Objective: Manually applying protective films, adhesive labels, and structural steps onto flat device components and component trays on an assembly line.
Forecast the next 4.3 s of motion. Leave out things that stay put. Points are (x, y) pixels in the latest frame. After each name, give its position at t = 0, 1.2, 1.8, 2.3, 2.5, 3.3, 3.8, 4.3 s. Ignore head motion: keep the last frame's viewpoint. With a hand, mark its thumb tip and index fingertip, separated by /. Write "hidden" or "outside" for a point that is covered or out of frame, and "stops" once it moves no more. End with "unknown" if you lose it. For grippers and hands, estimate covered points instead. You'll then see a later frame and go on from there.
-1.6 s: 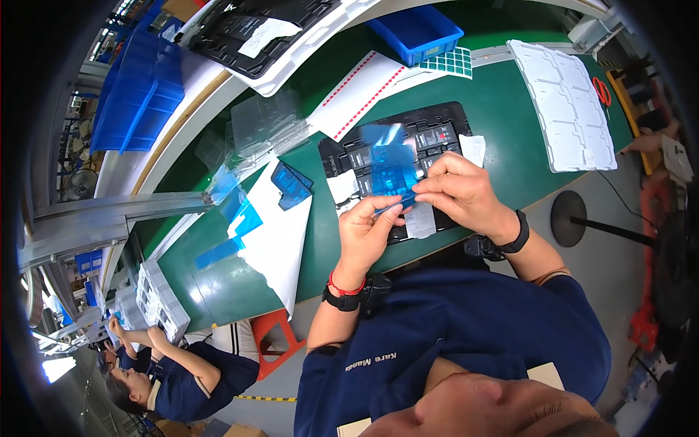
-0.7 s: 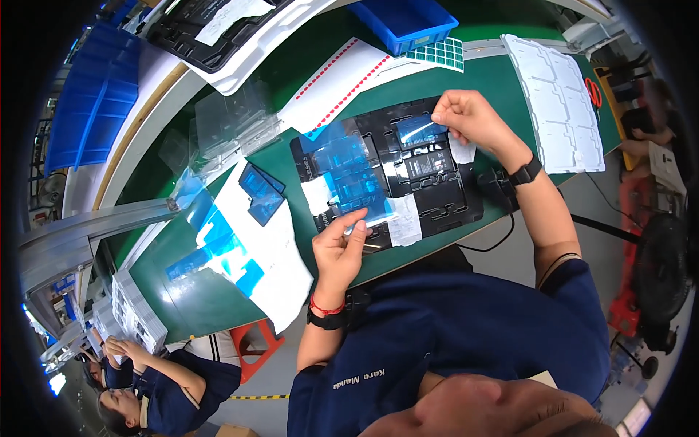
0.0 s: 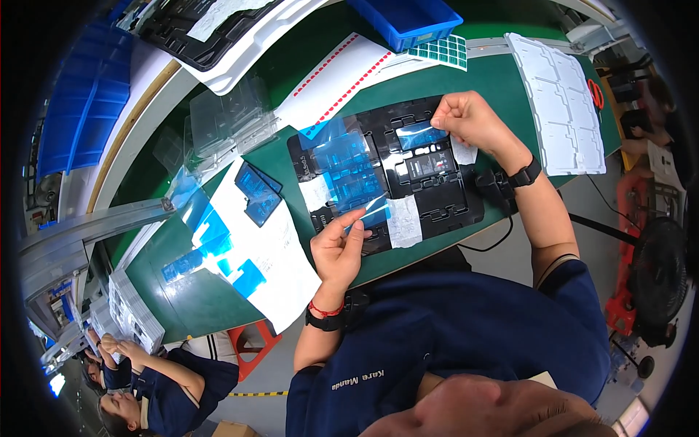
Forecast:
wide blue film backing sheet: (347, 173) (347, 168) (357, 204) (340, 203) (339, 198) stops
small blue protective film: hidden hidden (376, 235) (427, 163) stops
left hand: (360, 222)/(361, 208) (362, 225)/(361, 207) (375, 241)/(376, 233) (365, 243)/(362, 223) (357, 231)/(356, 212) stops
right hand: (432, 121)/(439, 125) (405, 193)/(399, 163) (404, 235)/(403, 224) (447, 152)/(453, 157) (443, 148)/(449, 152) (442, 152)/(448, 155) (441, 156)/(446, 152) (438, 135)/(432, 113)

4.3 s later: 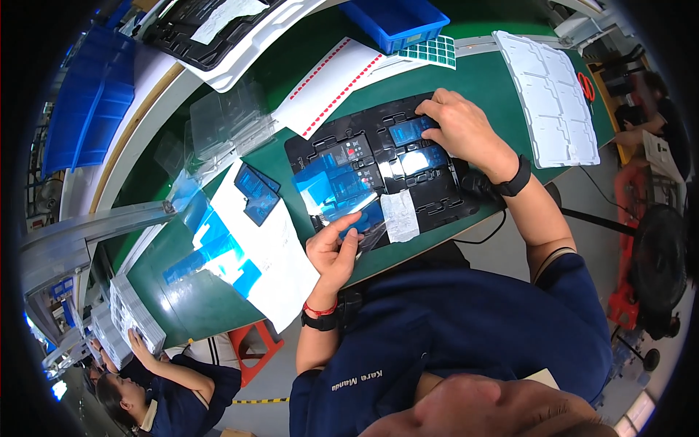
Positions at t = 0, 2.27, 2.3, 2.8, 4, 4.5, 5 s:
wide blue film backing sheet: (336, 194) (339, 197) (338, 197) (343, 202) (324, 176) (258, 175) (235, 198)
flat black battery: (411, 131) (413, 174) (413, 177) (477, 88) stops
flat black battery: (422, 160) (416, 177) (415, 180) (480, 93) hidden hidden hidden
left hand: (353, 229)/(356, 214) (353, 227)/(357, 213) (353, 228)/(356, 213) (363, 231)/(365, 215) (244, 290)/(234, 282) (228, 245)/(200, 237) (187, 273)/(177, 265)
right hand: (430, 133)/(424, 112) (417, 188)/(413, 166) (415, 191)/(413, 168) (459, 79)/(464, 71) (371, 173)/(340, 153) (308, 174)/(280, 162) (238, 181)/(224, 176)

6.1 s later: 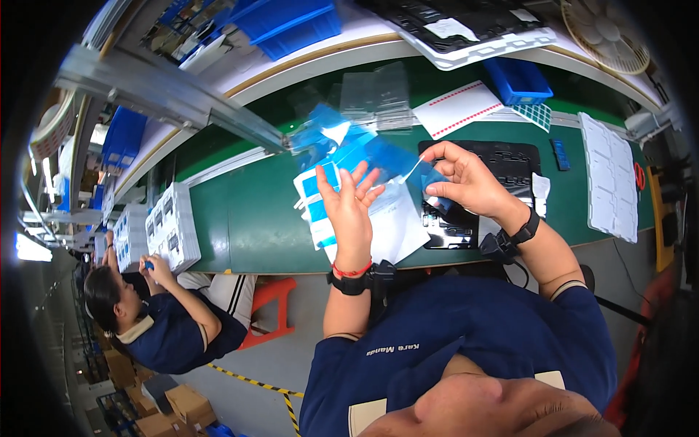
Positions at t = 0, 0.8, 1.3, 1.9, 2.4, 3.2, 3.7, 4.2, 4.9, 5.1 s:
long blue film strip: (388, 158) (421, 201) (409, 182) (423, 143) (417, 161) (407, 180) (429, 181) (404, 186) (443, 176) (444, 207)
left hand: (348, 170)/(324, 166) (393, 207)/(386, 170) (410, 219)/(407, 181) (374, 190)/(349, 168) (428, 204)/(408, 171) (436, 202)/(440, 205) (428, 194)/(385, 163) (432, 203)/(420, 177) (449, 224)/(450, 216) (453, 224)/(444, 208)
right hand: (426, 191)/(421, 164) (460, 196)/(458, 191) (432, 198)/(432, 148) (447, 185)/(451, 169) (444, 208)/(440, 190) (454, 239)/(442, 187) (464, 184)/(467, 177) (451, 203)/(448, 187) (461, 217)/(461, 210) (483, 202)/(483, 195)

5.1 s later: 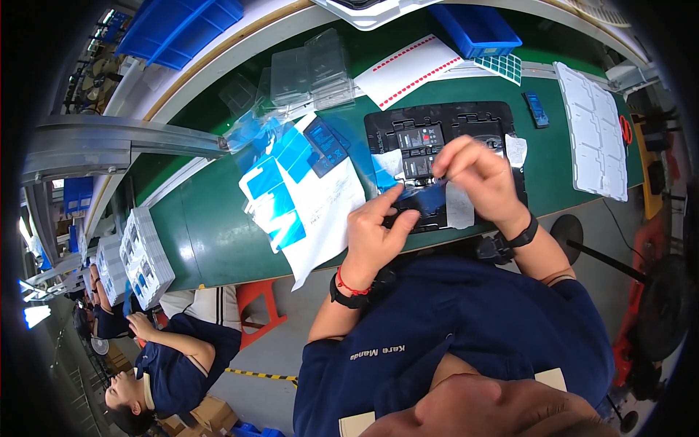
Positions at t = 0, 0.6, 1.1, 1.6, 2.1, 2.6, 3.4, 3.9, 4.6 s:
long blue film strip: (404, 188) (376, 156) (355, 162) (357, 162) (359, 162) (358, 162) (403, 166) (395, 180) (391, 177)
small blue protective film: hidden (405, 185) (422, 138) stops
left hand: (415, 208)/(404, 190) (395, 199)/(394, 198) (385, 195)/(385, 183) (388, 198)/(387, 186) (390, 198)/(388, 184) (389, 196)/(388, 183) (403, 210)/(383, 171) (406, 213)/(401, 210) (409, 214)/(396, 204)
right hand: (446, 183)/(446, 175) (420, 183)/(420, 167) (435, 127)/(441, 130) (435, 130)/(443, 134) (434, 131)/(442, 136) (434, 132)/(440, 122) (410, 205)/(400, 190) (421, 203)/(419, 193) (420, 200)/(405, 173)

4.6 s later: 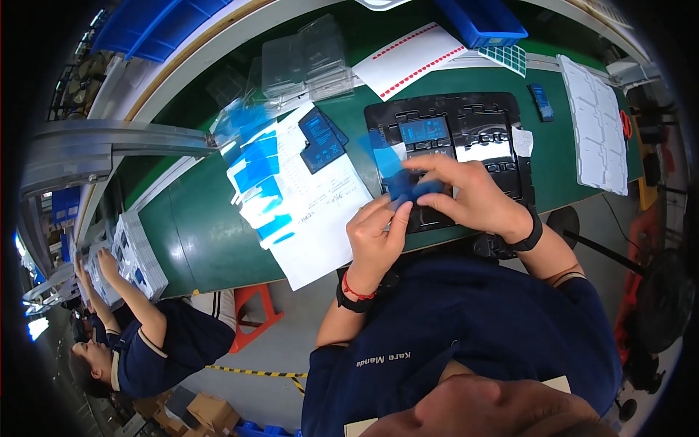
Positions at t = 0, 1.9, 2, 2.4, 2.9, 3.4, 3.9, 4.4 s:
long blue film strip: (393, 173) (359, 172) (359, 172) (357, 171) (380, 170) (387, 161) (390, 161) (392, 156)
flat black battery: (424, 130) (424, 130) (424, 130) (424, 130) (417, 135) (421, 135) (418, 166) (416, 137)
flat black battery: (429, 161) (429, 161) (429, 161) (429, 161) (429, 161) (429, 161) (422, 174) (418, 142)
small blue protective film: (417, 191) (427, 163) (427, 163) (424, 162) (426, 165) (426, 165) hidden hidden
left hand: (412, 211)/(398, 200) (379, 197)/(374, 194) unknown
right hand: (425, 197)/(410, 168) (440, 157)/(450, 160) (440, 158)/(449, 160) (438, 169)/(439, 150) (439, 171)/(433, 150) (448, 170)/(439, 154) (428, 181)/(422, 160) (418, 149)/(409, 130)

